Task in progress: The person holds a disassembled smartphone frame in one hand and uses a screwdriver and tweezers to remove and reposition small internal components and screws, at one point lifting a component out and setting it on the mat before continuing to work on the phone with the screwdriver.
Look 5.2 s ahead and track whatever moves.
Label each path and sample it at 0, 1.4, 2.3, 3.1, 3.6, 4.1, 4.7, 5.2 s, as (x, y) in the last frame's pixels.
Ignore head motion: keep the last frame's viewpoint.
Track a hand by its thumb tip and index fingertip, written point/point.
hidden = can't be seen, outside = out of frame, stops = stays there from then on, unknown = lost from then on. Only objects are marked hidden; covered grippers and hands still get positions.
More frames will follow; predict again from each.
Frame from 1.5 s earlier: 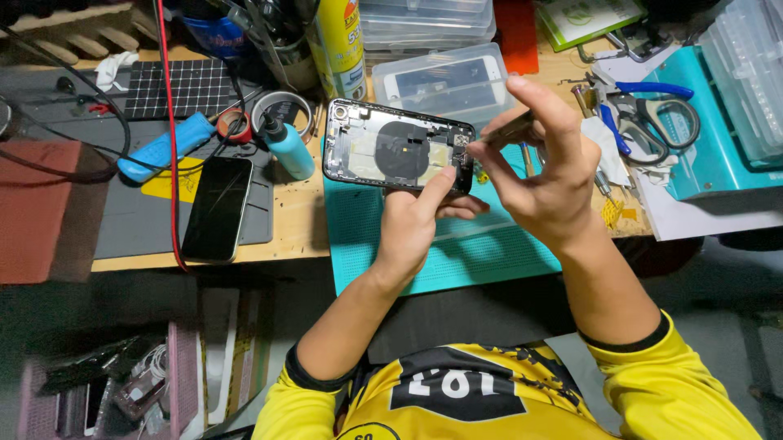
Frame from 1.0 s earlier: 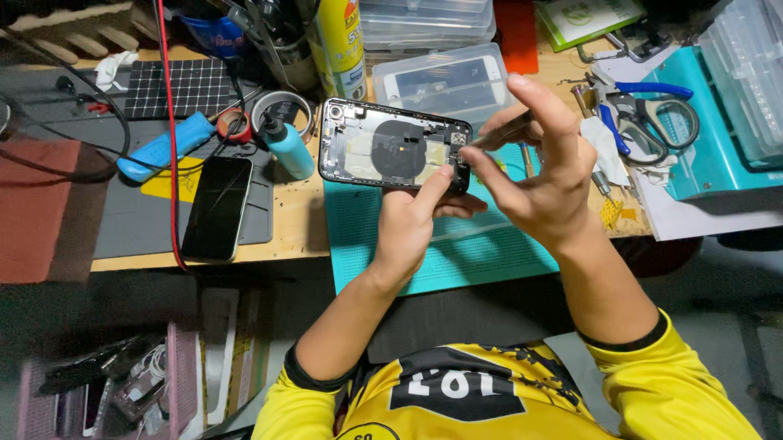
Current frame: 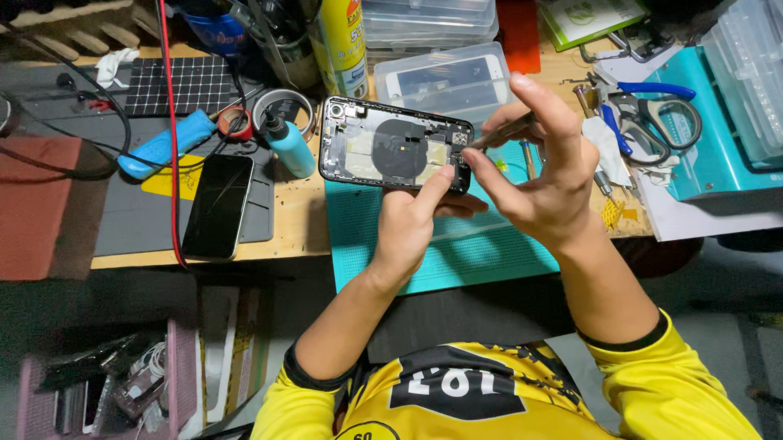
disassembled smartphone frame: (395, 147) (390, 147) (349, 153) (279, 169) (341, 147) (389, 138) (411, 145) (414, 148)
bronze precision screwdriver: (504, 132) (496, 129) (496, 129) (399, 162) (490, 116) (554, 109) (519, 154) (521, 170)
left hand: (445, 171)/(468, 173) (439, 170)/(463, 168) (400, 166)/(420, 144) (330, 174)/(345, 146) (392, 163)/(409, 145) (436, 166)/(445, 169) (455, 171)/(461, 176) (455, 174)/(464, 179)
right hand: (475, 148)/(523, 81) (470, 152)/(523, 81) (478, 142)/(544, 61) (411, 179)/(420, 170) (480, 130)/(484, 119) (539, 130)/(552, 115) (519, 170)/(523, 163) (561, 139)/(568, 132)

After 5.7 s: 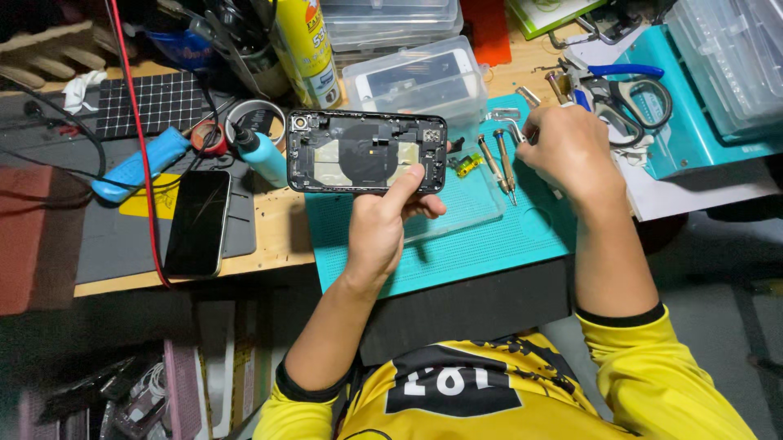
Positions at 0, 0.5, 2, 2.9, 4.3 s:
disassembled smartphone frame: (366, 152) (350, 155) (336, 148) (335, 144) (331, 154)
curved metal tweezers: (519, 137) (489, 130) (460, 137) (457, 128) (437, 154)
left hand: (415, 169)/(434, 157) (398, 167)/(420, 159) (385, 160)/(408, 164) (387, 154)/(409, 135) (383, 161)/(409, 145)
right hand: (523, 146)/(531, 134) (490, 132)/(495, 116) (458, 141)/(463, 127) (454, 136)/(461, 122) (440, 156)/(444, 140)

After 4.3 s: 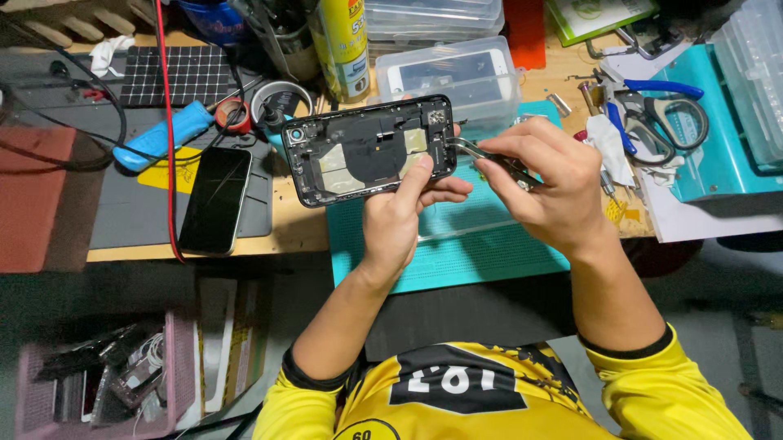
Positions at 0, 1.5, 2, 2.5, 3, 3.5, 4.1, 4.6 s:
disassembled smartphone frame: (369, 149) (376, 167) (375, 169) (372, 168) (360, 162) stops
curved metal tweezers: (499, 163) (483, 164) (477, 162) (480, 162) (481, 166) (478, 175) (473, 171) (469, 172)
left hand: (421, 161)/(447, 148) (433, 162)/(439, 130) (433, 163)/(420, 116) (431, 165)/(442, 140) (420, 161)/(440, 149) (411, 161)/(436, 154) (412, 154)/(430, 131) (418, 163)/(438, 165)
right hand: (481, 162)/(488, 147) (472, 161)/(477, 150) (470, 160)/(471, 150) (471, 159)/(470, 152) (473, 164)/(476, 151) (468, 172)/(474, 159) (460, 171)/(466, 155) (460, 170)/(463, 157)

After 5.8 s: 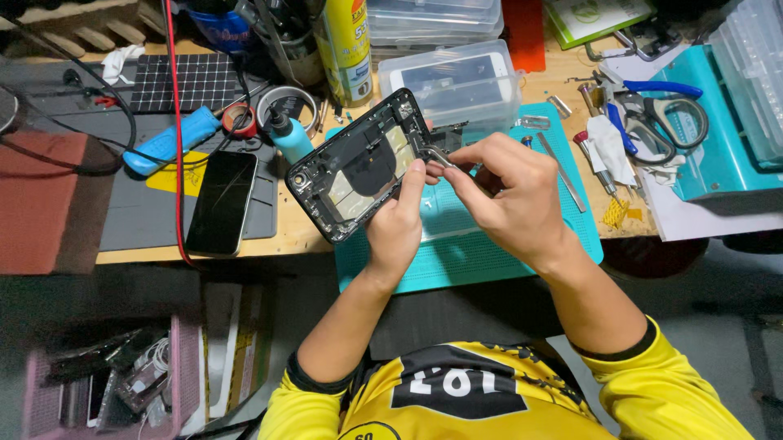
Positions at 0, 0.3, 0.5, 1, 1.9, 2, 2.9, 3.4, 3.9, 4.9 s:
disassembled smartphone frame: (360, 165) (355, 167) (352, 169) (352, 171) (356, 173) (356, 173) (354, 160) (283, 170) (249, 182) (282, 168)
curved metal tweezers: (459, 172) (459, 174) (458, 178) (456, 188) (454, 187) (454, 187) (483, 153) (481, 150) (414, 170) (485, 155)
small black phone component: hidden hidden hidden hidden hidden hidden hidden (441, 132) (368, 160) (445, 143)
left hand: (416, 168)/(436, 171) (416, 170)/(431, 162) (416, 169)/(425, 151) (415, 171)/(422, 150) (415, 173)/(426, 167) (414, 172)/(428, 174) (415, 165)/(425, 144) (343, 171)/(351, 152) (308, 175)/(307, 155) (340, 167)/(344, 158)
right hand: (449, 169)/(452, 160) (450, 172)/(455, 162) (446, 177)/(451, 162) (440, 190)/(437, 172) (440, 181)/(443, 167) (442, 181)/(443, 167) (486, 162)/(488, 149) (475, 156)/(478, 147) (408, 175)/(408, 160) (478, 159)/(481, 146)

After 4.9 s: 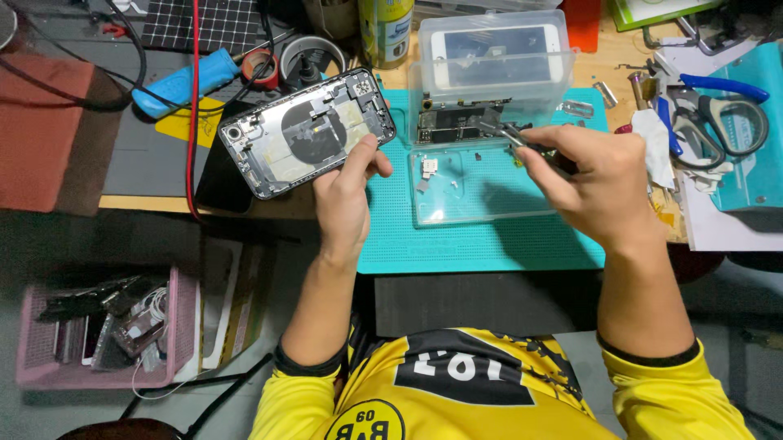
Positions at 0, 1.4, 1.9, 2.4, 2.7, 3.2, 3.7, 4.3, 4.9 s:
disassembled smartphone frame: (306, 133) (343, 133) (370, 127) (373, 128) (372, 130) (374, 127) (383, 125) (397, 121) (453, 121)
curved metal tweezers: (532, 147) (492, 197) (495, 212) (477, 211) hidden hidden hidden (533, 129) (567, 128)
small black phone component: (489, 127) (444, 192) (445, 213) (442, 214) (436, 209) (444, 207) (447, 211) (457, 210) (457, 210)
left hand: (369, 140)/(374, 131) (398, 151)/(414, 162) (419, 154)/(435, 165) (420, 154)/(435, 162) (418, 154)/(431, 161) (417, 148)/(430, 152) (423, 143)/(432, 141) (439, 140)/(451, 141) (496, 144)/(509, 135)
right hand: (524, 150)/(529, 136) (482, 207)/(475, 192) (495, 224)/(474, 206) (487, 225)/(471, 210) (471, 216)/(454, 208) (500, 212)/(442, 195) (471, 222)/(451, 208) (519, 140)/(517, 112) (530, 133)/(531, 128)

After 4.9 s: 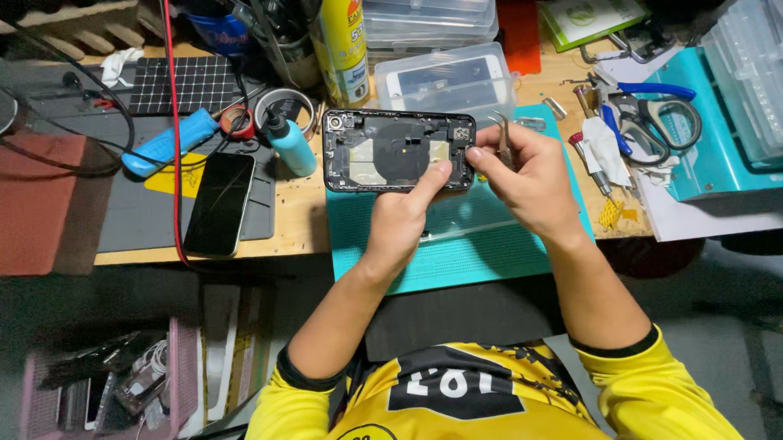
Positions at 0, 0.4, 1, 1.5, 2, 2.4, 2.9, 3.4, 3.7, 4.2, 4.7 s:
disassembled smartphone frame: (399, 150) (384, 145) (371, 131) (379, 125) (376, 130) (373, 134) (420, 188) (433, 226) (429, 214) stops
curved metal tweezers: (504, 144) (486, 157) (511, 151) (507, 155) (509, 154) (513, 152) (517, 125) (493, 146) (472, 167) (456, 186) (456, 181)
left hand: (441, 166)/(453, 157) (432, 158)/(432, 140) (419, 156)/(428, 136) (435, 174)/(439, 174) (426, 177)/(437, 178) (427, 174)/(434, 170) (407, 177)/(448, 164) (417, 161)/(474, 160) (414, 174)/(444, 134) (414, 186)/(438, 134) (417, 179)/(439, 137)
right hand: (472, 153)/(473, 148) (455, 167)/(458, 165) (494, 152)/(486, 126) (493, 158)/(493, 136) (495, 157)/(496, 135) (478, 162)/(474, 150) (489, 142)/(480, 144) (474, 155)/(472, 146) (472, 172)/(463, 151) (458, 195)/(440, 172) (453, 189)/(445, 165)

